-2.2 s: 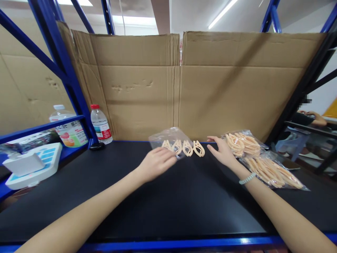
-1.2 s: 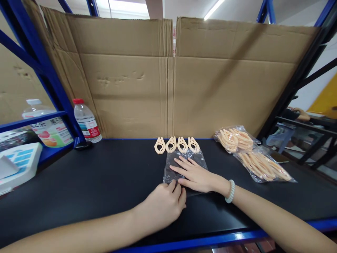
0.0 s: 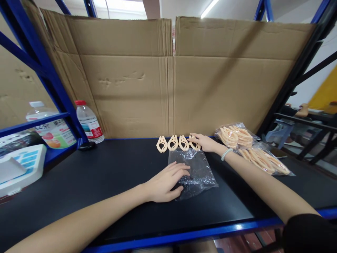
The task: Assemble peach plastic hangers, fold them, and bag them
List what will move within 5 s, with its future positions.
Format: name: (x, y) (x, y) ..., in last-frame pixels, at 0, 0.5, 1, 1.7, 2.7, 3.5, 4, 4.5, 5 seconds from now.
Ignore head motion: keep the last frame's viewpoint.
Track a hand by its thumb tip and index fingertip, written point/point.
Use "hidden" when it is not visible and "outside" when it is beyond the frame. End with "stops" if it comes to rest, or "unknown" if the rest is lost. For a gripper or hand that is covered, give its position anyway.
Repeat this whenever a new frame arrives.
clear plastic bag: (194, 173) (190, 169) (189, 168) (189, 164) (190, 162) stops
folded peach hanger: (195, 143) (212, 154) (223, 153) (194, 179) (194, 176) (193, 179) (194, 174) (192, 180) (195, 163)
left hand: (181, 188)/(191, 178) (178, 181)/(185, 176) (181, 177)/(182, 177) (182, 177)/(185, 177) (183, 180)/(188, 174) (185, 183)/(190, 170) (187, 183)/(191, 170) (183, 179)/(191, 170) (181, 179)/(192, 170)
right hand: (199, 145)/(188, 140) (223, 158)/(213, 154) (235, 160)/(229, 154) (197, 199)/(193, 194) (187, 201)/(188, 199) (185, 216)/(188, 215) (196, 194)/(188, 184) (196, 207)/(187, 194) (195, 178)/(194, 179)

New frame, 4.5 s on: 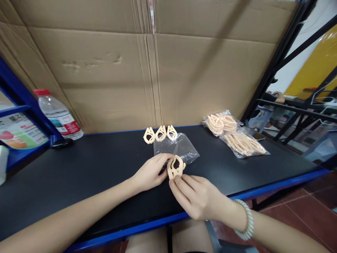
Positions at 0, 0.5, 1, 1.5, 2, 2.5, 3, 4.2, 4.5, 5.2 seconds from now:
clear plastic bag: (176, 150) (176, 151) (175, 153) (175, 154) (178, 163) (179, 164) (179, 166) (177, 167) (177, 168) (179, 165)
folded peach hanger: (176, 168) (180, 152) (185, 148) (183, 146) (187, 156) (185, 156) (186, 155) (185, 152) stops
left hand: (169, 169)/(177, 159) (167, 169)/(177, 159) (168, 169)/(176, 162) (168, 168)/(176, 166) (166, 186)/(183, 180) (172, 189)/(189, 180) (170, 190)/(188, 176) (168, 192)/(189, 178) (168, 193)/(188, 177) (165, 184)/(182, 174)
right hand: (180, 193)/(171, 183) (180, 166)/(180, 167) (195, 155)/(193, 156) (189, 155)/(182, 153) (194, 165)/(190, 166) (191, 161)/(192, 164) (200, 162)/(196, 164) (189, 163)/(185, 158) (190, 166)/(183, 154) (178, 129)/(169, 128)

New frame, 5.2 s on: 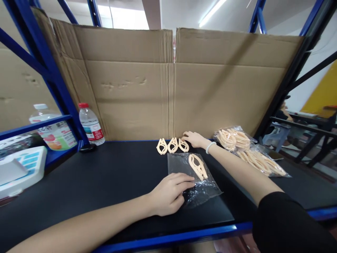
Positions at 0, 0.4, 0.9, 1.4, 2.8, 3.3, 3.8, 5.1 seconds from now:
folded peach hanger: (183, 145) (188, 147) (203, 148) (220, 195) (192, 162) stops
folded peach hanger: (173, 145) (173, 145) (173, 145) (173, 145) (173, 145) (173, 147) hidden (196, 183)
left hand: (180, 196)/(196, 187) (179, 197)/(197, 188) (178, 196)/(197, 186) (178, 194)/(198, 178) (180, 193)/(198, 178) (178, 189)/(194, 181) (176, 189)/(193, 180) (180, 177)/(187, 175)
right hand: (190, 142)/(182, 140) (191, 145)/(186, 144) (213, 148)/(208, 148) (243, 202)/(237, 202) (196, 174)/(201, 171) (180, 144)/(170, 142) unknown

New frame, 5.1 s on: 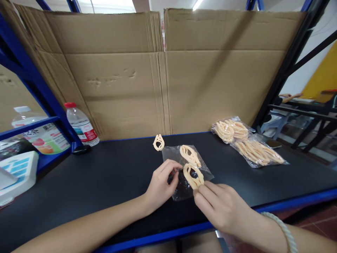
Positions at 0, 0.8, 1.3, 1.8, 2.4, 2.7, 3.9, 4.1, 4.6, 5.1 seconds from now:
clear plastic bag: (186, 171) (183, 169) (186, 172) (186, 170) (187, 173) (187, 172) (182, 168) (182, 167) (181, 180) (180, 179)
folded peach hanger: (193, 155) (193, 155) (193, 155) (193, 155) (193, 155) (193, 155) (191, 159) (191, 159) (189, 169) (187, 167)
folded peach hanger: (190, 155) (190, 155) (190, 155) (190, 155) (190, 155) (190, 155) (188, 158) (188, 158) (186, 169) (184, 167)
folded peach hanger: (194, 177) (173, 158) (172, 158) (172, 158) (172, 158) (172, 158) hidden hidden hidden hidden
folded peach hanger: (158, 143) (158, 143) (158, 144) (162, 142) (214, 191) (189, 196) (171, 161) (171, 161) (168, 177) (167, 176)
left hand: (177, 173)/(184, 170) (176, 175)/(184, 171) (174, 181)/(184, 173) (176, 184)/(184, 174) (170, 182)/(174, 185) (170, 176)/(172, 178) (157, 195)/(163, 177) (163, 186)/(169, 185) (162, 199)/(167, 192) (163, 201)/(168, 205)
right hand: (201, 197)/(200, 204) (187, 177)/(184, 178) (161, 142)/(153, 142) (169, 139)/(167, 141) (228, 197)/(217, 195) (199, 217)/(192, 218) (213, 183)/(206, 174) (206, 179)/(208, 183) (208, 179)/(208, 184) (206, 175)/(204, 171)

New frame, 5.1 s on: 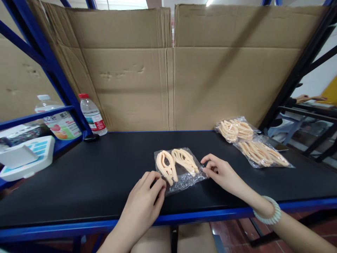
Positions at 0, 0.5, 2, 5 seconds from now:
clear plastic bag: (179, 170) (168, 169) (136, 164) (127, 137)
folded peach hanger: (187, 161) (173, 153) hidden hidden
folded peach hanger: (184, 161) (172, 155) hidden (136, 136)
folded peach hanger: (166, 167) (162, 169) (131, 175) (121, 137)
left hand: (162, 188)/(165, 191) (175, 202)/(179, 202) (149, 166)/(152, 152) (225, 186)/(229, 170)
right hand: (204, 169)/(203, 165) (191, 153)/(187, 154) (186, 139)/(185, 140) unknown

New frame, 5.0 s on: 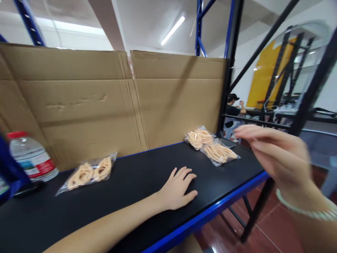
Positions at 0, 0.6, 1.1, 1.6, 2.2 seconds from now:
clear bag full of peach hangers: (221, 153) (213, 156) (184, 166) (152, 178) (148, 185)
left hand: (196, 194)/(198, 178) (220, 184)/(216, 165) (179, 190)/(176, 178) (158, 180)/(148, 167) (138, 187)/(149, 171)

